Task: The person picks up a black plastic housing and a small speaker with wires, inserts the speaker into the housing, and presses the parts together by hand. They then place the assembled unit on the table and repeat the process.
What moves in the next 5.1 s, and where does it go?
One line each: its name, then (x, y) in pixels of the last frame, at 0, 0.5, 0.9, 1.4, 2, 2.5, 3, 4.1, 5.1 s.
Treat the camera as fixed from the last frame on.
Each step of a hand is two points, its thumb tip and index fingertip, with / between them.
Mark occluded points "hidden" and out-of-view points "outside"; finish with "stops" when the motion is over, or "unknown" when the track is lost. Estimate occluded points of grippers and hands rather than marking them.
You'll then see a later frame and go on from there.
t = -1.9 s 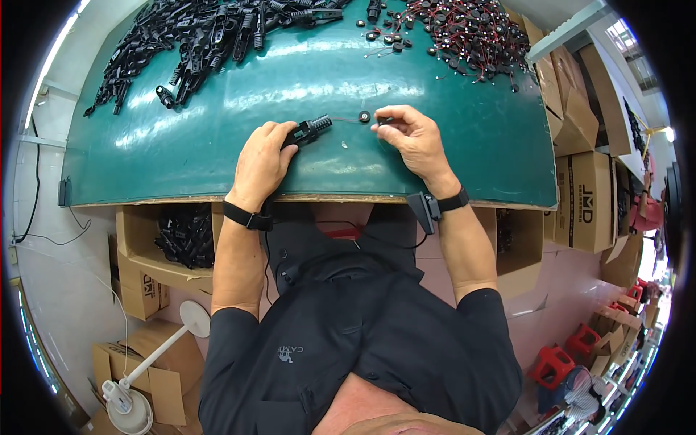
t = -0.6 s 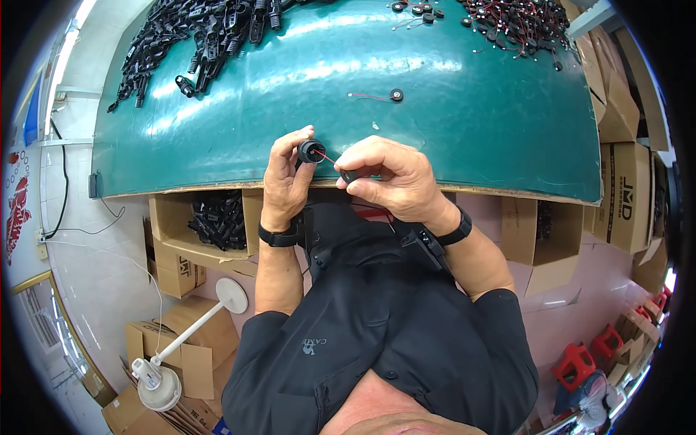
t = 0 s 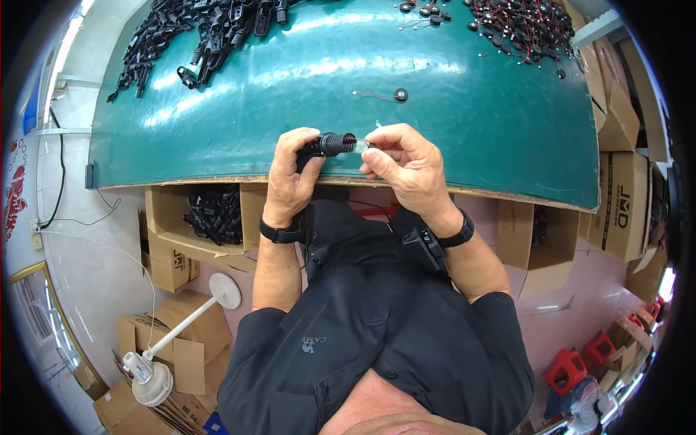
black plastic housing: (327, 145) (340, 146) (340, 147) (344, 149) (340, 147) (265, 145) (289, 131) hidden hidden
black plastic housing: (187, 77) (187, 77) (187, 77) (187, 77) (187, 77) (187, 77) (187, 77) (188, 76) (271, 126)
small round speaker with wires: (401, 95) (401, 95) (401, 95) (401, 95) (401, 95) (401, 95) (401, 95) (403, 93) (425, 118)
left hand: (320, 158)/(313, 134) (326, 160)/(324, 136) (327, 162)/(326, 137) (328, 164)/(331, 139) (327, 164)/(328, 138) (253, 156)/(260, 129) (278, 142)/(284, 122) (197, 84)/(195, 81) (264, 141)/(259, 114)
right hand: (366, 157)/(364, 140) (379, 144)/(380, 135) (376, 144)/(378, 140) (373, 147)/(377, 140) (376, 151)/(373, 134) (375, 154)/(373, 138) (373, 153)/(373, 138) (410, 99)/(408, 81) (410, 115)/(415, 107)

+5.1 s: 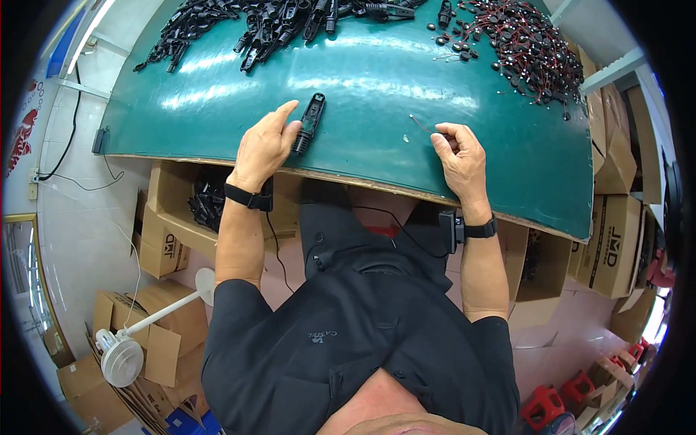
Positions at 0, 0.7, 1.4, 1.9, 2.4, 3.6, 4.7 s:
black plastic housing: (309, 122) (325, 128) (351, 148) (345, 154) (346, 159) (364, 160) (301, 125)
small round speaker with wires: (447, 139) (440, 139) (433, 145) (412, 174) (397, 180) hidden hidden
left hand: (294, 137)/(294, 111) (311, 143)/(312, 125) (343, 164)/(344, 139) (336, 170)/(336, 143) (336, 172)/(337, 144) (347, 178)/(352, 152) (284, 133)/(293, 116)
right hand: (433, 136)/(438, 129) (432, 141)/(438, 129) (424, 151)/(427, 136) (393, 185)/(405, 163) (377, 190)/(389, 168) (379, 175)/(384, 152) (396, 164)/(396, 142)

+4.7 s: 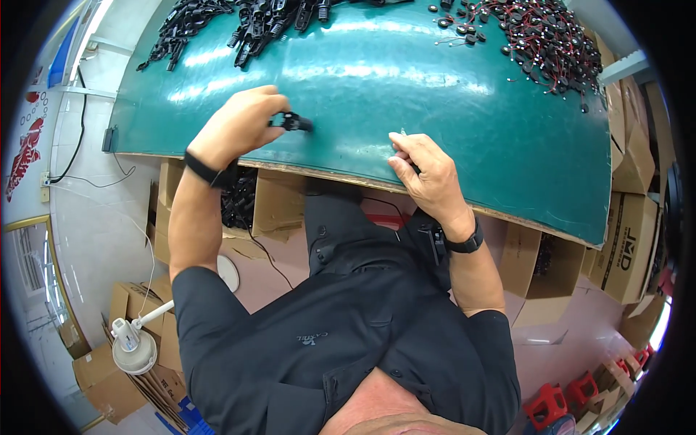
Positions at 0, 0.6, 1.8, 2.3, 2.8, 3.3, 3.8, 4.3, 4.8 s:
black plastic housing: (290, 122) (235, 150) hidden hidden hidden hidden hidden hidden hidden
black plastic housing: hidden hidden (284, 120) (320, 118) (333, 137) (327, 149) stops
small round speaker with wires: (471, 39) (471, 39) (480, 49) (450, 125) (434, 133) (396, 159) (397, 166) (388, 163) (379, 160)
black plastic housing: hidden hidden (268, 94) (344, 61) (440, 39) stops
left hand: (276, 129)/(284, 112) (234, 165)/(229, 145) (269, 137)/(263, 129) (312, 135)/(313, 112) (331, 154)/(325, 130) (334, 160)/(320, 137) unknown
right hand: (393, 159)/(393, 136) (394, 159)/(394, 140) (469, 50)/(475, 44) (441, 126)/(446, 118) (422, 135)/(433, 123) (387, 161)/(393, 146) (384, 172)/(388, 159) (372, 169)/(375, 155) (367, 169)/(372, 153)

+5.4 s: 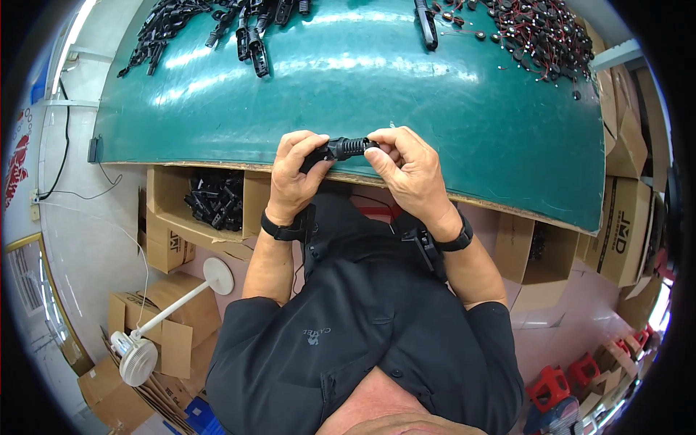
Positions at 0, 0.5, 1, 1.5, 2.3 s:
black plastic housing: (336, 149) (343, 153) (342, 152) (339, 151) (269, 136)
left hand: (328, 162)/(324, 137) (333, 164)/(332, 139) (332, 166)/(332, 139) (327, 167)/(330, 139) (253, 148)/(255, 127)

